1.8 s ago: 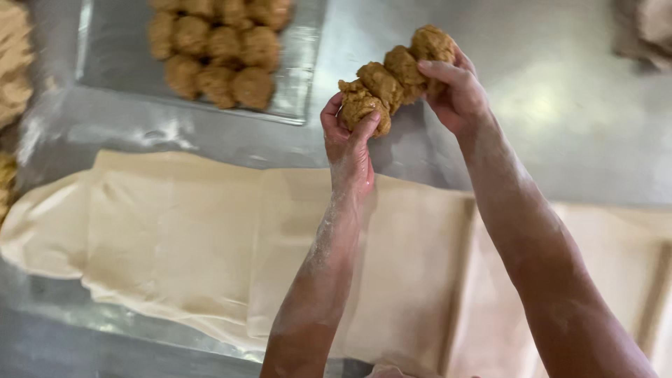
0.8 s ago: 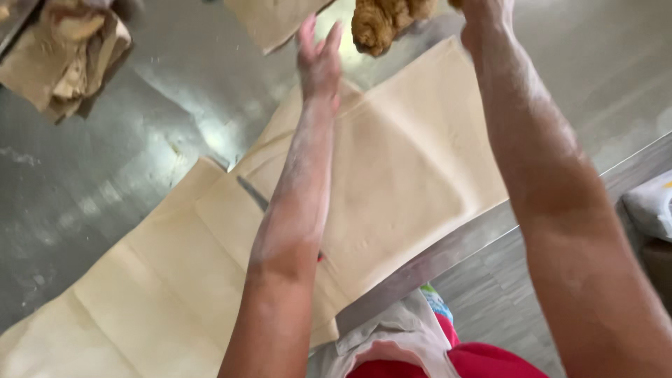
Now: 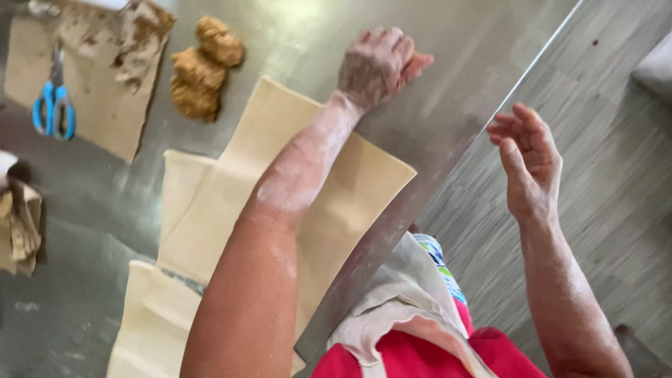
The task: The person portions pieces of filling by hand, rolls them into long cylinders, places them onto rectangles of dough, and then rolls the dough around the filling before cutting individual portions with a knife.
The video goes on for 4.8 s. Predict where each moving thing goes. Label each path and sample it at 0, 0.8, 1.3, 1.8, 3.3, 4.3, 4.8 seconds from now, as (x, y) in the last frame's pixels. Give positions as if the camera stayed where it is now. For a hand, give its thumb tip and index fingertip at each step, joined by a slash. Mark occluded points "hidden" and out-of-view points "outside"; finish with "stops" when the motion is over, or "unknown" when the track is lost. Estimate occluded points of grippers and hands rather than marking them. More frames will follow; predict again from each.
long pale dough sheet: (289, 226) (289, 226) (289, 226) (289, 226) (270, 244) (269, 235) (210, 297)
piece of brown filling: (391, 65) (391, 78) (372, 80) (362, 107) (315, 147) hidden hidden
filled dough roll: hidden hidden hidden hidden (322, 135) (350, 127) (320, 154)
left hand: (427, 59)/(400, 55) (425, 104)/(406, 49) (373, 97)/(371, 59) (341, 99)/(327, 60) (287, 150)/(296, 124) (320, 135)/(319, 117) (203, 219)/(179, 198)
right hand: (502, 134)/(516, 101) (393, 140)/(388, 96) (364, 111)/(366, 57) (377, 125)/(381, 81) (344, 181)/(348, 155) (358, 169)/(364, 144) (320, 201)/(324, 161)

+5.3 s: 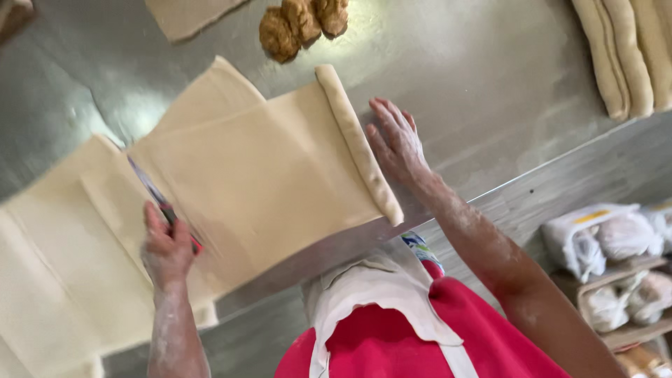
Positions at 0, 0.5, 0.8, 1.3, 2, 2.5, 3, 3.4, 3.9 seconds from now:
knife with red and black handle: (165, 207) (331, 115) (328, 111) (311, 274) (150, 185) stops
piece of brown filling: hidden hidden hidden hidden hidden hidden hidden (338, 13) (427, 129)
filled dough roll: (359, 145) (356, 137) (360, 151) (361, 154) (360, 149) (649, 16) (624, 47) hidden hidden
left hand: (180, 219)/(151, 198) (348, 149)/(323, 125) (348, 139)/(324, 116) (340, 313)/(316, 295) (350, 96)/(333, 70) outside unknown
right hand: (371, 129)/(375, 102) (348, 121)/(341, 94) (347, 123)/(341, 94) (349, 123)/(343, 94) (392, 199)/(386, 183) outside/(668, 60) (645, 111)/(653, 106) (622, 159)/(604, 167) (568, 242)/(586, 233)

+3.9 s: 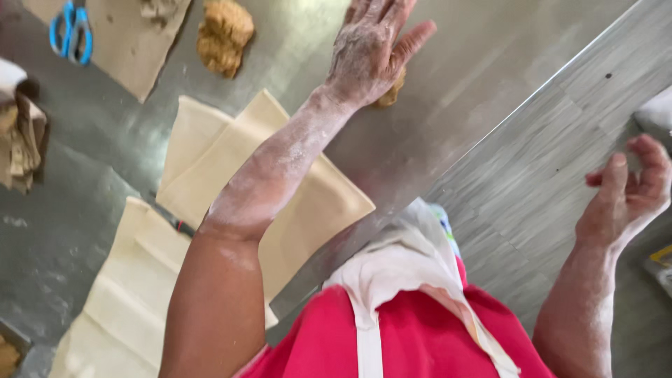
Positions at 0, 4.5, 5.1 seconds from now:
long pale dough sheet: (200, 236) (224, 224) (237, 221)
filled dough roll: hidden (289, 162) (305, 160)
left hand: (428, 52)/(415, 3) (262, 158)/(271, 143) (277, 156)/(278, 132)
right hand: (612, 156)/(636, 137) (302, 196)/(311, 173) (320, 185)/(331, 172)

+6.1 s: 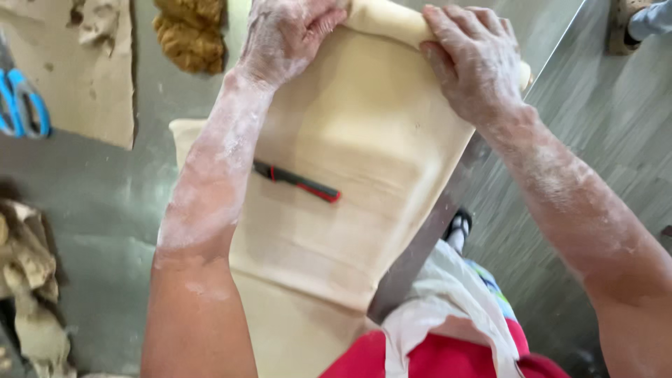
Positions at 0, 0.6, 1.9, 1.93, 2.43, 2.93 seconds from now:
knife with red and black handle: (284, 176) (281, 186) (605, 151) (611, 159) (262, 377) (249, 330)
long pale dough sheet: (336, 178) (334, 243) stops
filled dough roll: (394, 23) (426, 16) (433, 41) (435, 42) (402, 21) (419, 25)
right hand: (432, 48)/(440, 14) outside (386, 7)/outside (385, 9)/outside (489, 22)/(471, 16) (519, 45)/(484, 31)

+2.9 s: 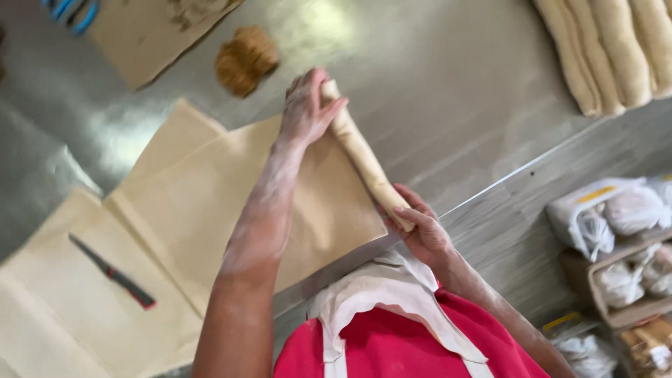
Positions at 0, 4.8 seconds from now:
left hand: (346, 101)/(327, 79) (336, 132)/(350, 113)
right hand: (402, 206)/(396, 186) (411, 201)/(419, 186)

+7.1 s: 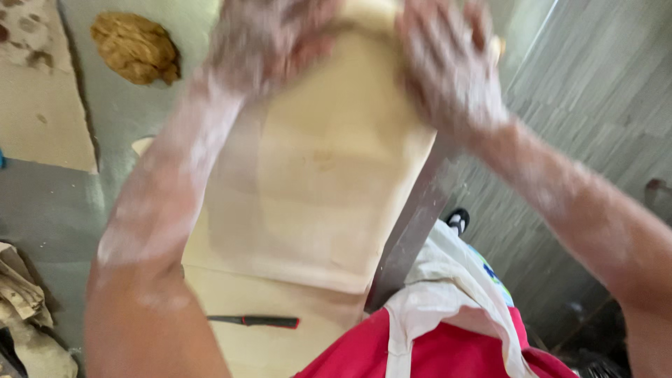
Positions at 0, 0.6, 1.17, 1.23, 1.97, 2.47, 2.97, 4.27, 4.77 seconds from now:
clump of brown filling balls: (136, 48) (136, 48) (136, 48) (136, 48) (136, 48) (136, 48) (136, 48) (152, 35) outside
knife with red and black handle: (248, 320) (248, 320) (260, 291) (288, 220) (408, 95) (317, 332) (238, 318) stops
long pale dough sheet: (304, 200) (279, 303) stops
filled dough roll: (370, 15) (434, 12) (330, 35) (342, 37) (374, 46) (356, 45) (359, 44) hidden hidden
left hand: (327, 50)/(331, 7) (198, 258)/(169, 253) (306, 263)/(269, 272) (331, 209)/(284, 216) (467, 93)/(407, 101) (343, 301)/(315, 320) outside (190, 41)/(130, 15) outside
right hand: (399, 76)/(396, 31) (467, 64)/(469, 9) outside (308, 11)/outside (304, 18)/(296, 10) (370, 23)/outside (453, 78)/(432, 43) unknown

